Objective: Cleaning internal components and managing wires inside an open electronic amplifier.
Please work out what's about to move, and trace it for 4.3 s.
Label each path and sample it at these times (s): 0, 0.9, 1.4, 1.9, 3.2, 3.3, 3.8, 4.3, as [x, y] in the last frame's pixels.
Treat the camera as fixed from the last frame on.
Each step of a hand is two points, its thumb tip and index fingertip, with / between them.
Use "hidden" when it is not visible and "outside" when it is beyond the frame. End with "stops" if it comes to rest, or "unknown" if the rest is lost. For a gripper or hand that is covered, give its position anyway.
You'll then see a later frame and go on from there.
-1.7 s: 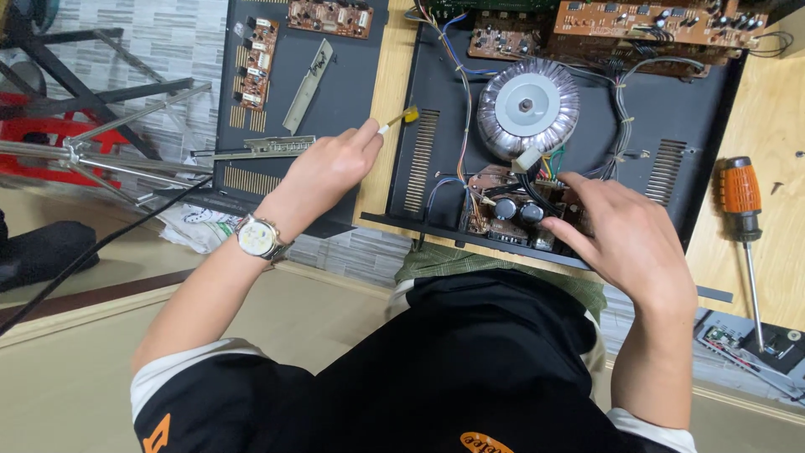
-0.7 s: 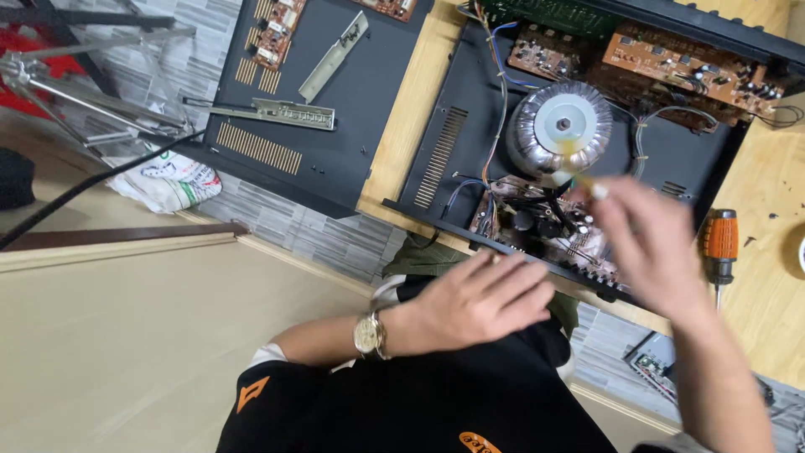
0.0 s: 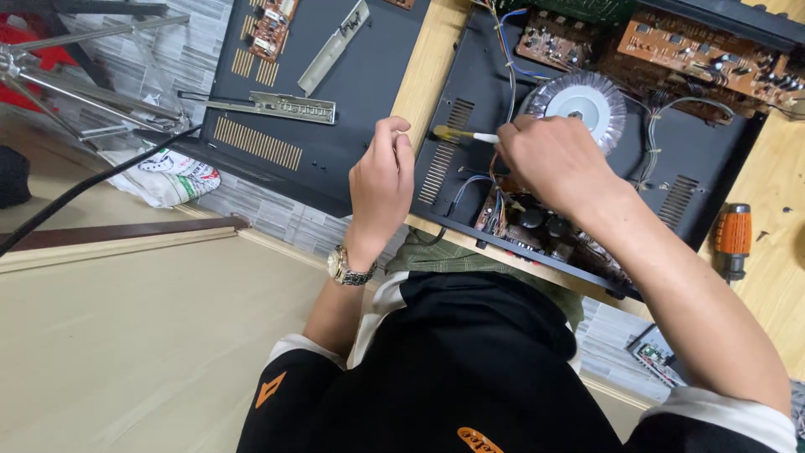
small brush with white handle and yellow head: [488, 138] [455, 140] [474, 151] [465, 153] [444, 163] [444, 162] [463, 157] [471, 149]
right hand: [512, 147]/[519, 151] [477, 151]/[476, 149] [498, 157]/[491, 151] [497, 153]/[491, 154] [476, 162]/[474, 168] [475, 161]/[472, 165] [488, 158]/[487, 157] [468, 168]/[464, 162]

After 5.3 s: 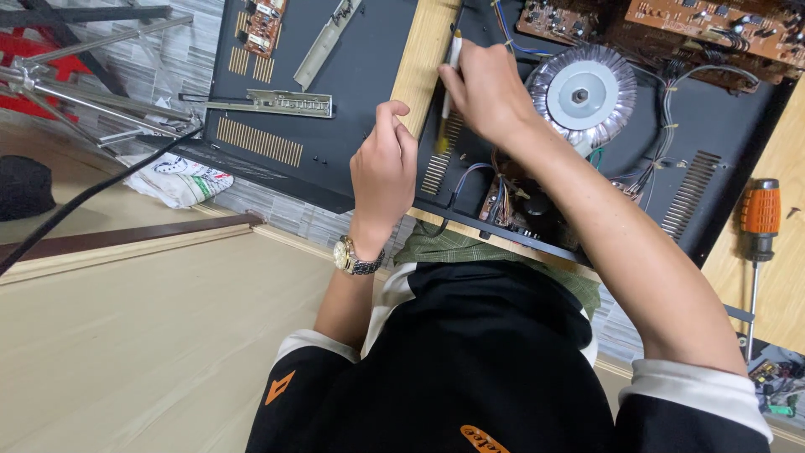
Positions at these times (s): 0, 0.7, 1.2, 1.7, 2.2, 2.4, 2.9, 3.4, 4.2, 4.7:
small brush with white handle and yellow head: [449, 93] [577, 91] outside outside [797, 198] stops
left hand: [398, 130]/[405, 117] [406, 128]/[413, 118] [424, 125]/[424, 122] [428, 125]/[425, 123] [427, 128]/[425, 127] [420, 127]/[420, 124] [417, 130]/[417, 132] stops
right hand: [445, 66]/[457, 72] [584, 99]/[578, 96] outside outside outside outside [708, 241]/[741, 231] [710, 239]/[715, 233] [715, 235]/[719, 231] [717, 235]/[720, 231]

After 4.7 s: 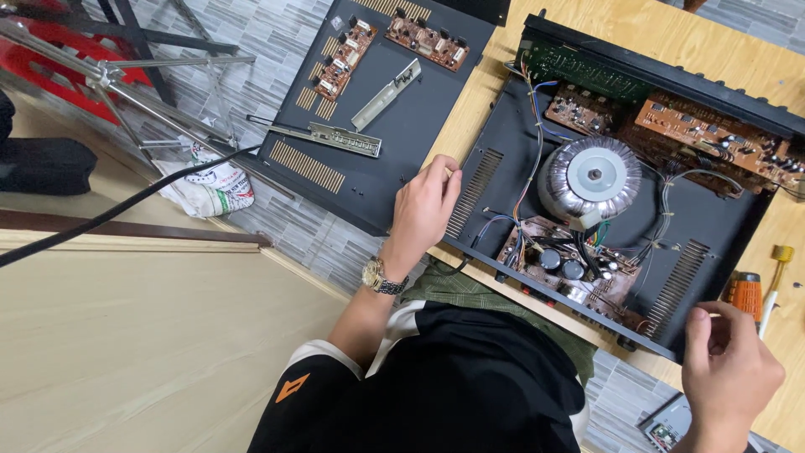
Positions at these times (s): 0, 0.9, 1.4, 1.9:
left hand: [456, 173]/[453, 177] [452, 170]/[447, 158] [354, 201]/[345, 179] [348, 202]/[346, 187]
right hand: [704, 313]/[707, 309] [700, 314]/[703, 312] [689, 314]/[690, 311] [688, 314]/[689, 312]

